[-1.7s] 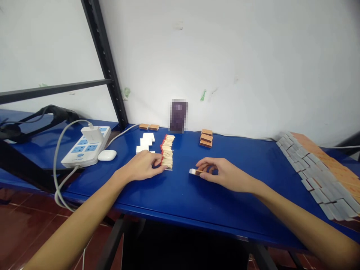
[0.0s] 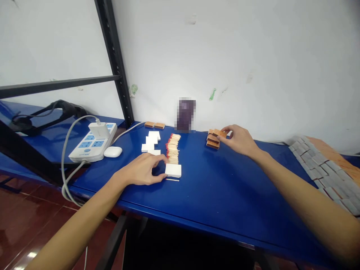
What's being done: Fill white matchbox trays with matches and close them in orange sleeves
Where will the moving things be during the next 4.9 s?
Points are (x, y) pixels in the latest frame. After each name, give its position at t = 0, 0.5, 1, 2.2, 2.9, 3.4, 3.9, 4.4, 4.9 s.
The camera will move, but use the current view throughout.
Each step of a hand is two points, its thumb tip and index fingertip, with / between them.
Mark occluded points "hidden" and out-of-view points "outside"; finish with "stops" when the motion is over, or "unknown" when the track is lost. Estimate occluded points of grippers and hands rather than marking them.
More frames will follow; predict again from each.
white matchbox tray: (173, 170) (171, 157) (148, 150) stops
left hand: (166, 175)/(167, 166) (164, 163)/(164, 155) (155, 148)/(153, 133) (172, 122)/(180, 126) (173, 127)/(180, 126) (174, 128)/(181, 128) (174, 127)/(181, 127) (173, 124)/(181, 126) (176, 127)/(182, 129)
right hand: (217, 136)/(221, 133) (210, 147)/(205, 143) (172, 187)/(167, 150) (217, 141)/(216, 136) (219, 141)/(216, 133) (220, 141)/(219, 137) (223, 143)/(221, 137) (222, 131)/(231, 125) (220, 135)/(227, 133)

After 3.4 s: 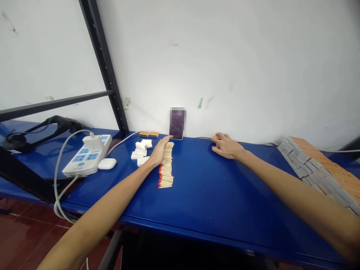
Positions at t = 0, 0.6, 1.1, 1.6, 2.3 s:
orange matchbox with white tray: hidden hidden (211, 142) (216, 139) (227, 142)
left hand: (167, 137)/(173, 136) (166, 136)/(173, 136) (165, 134)/(172, 135) (168, 136)/(174, 138) (175, 142)/(177, 142)
right hand: (212, 146)/(211, 143) (215, 148)/(213, 142) (213, 137)/(221, 131) (212, 141)/(219, 138) (324, 179)/(334, 156)

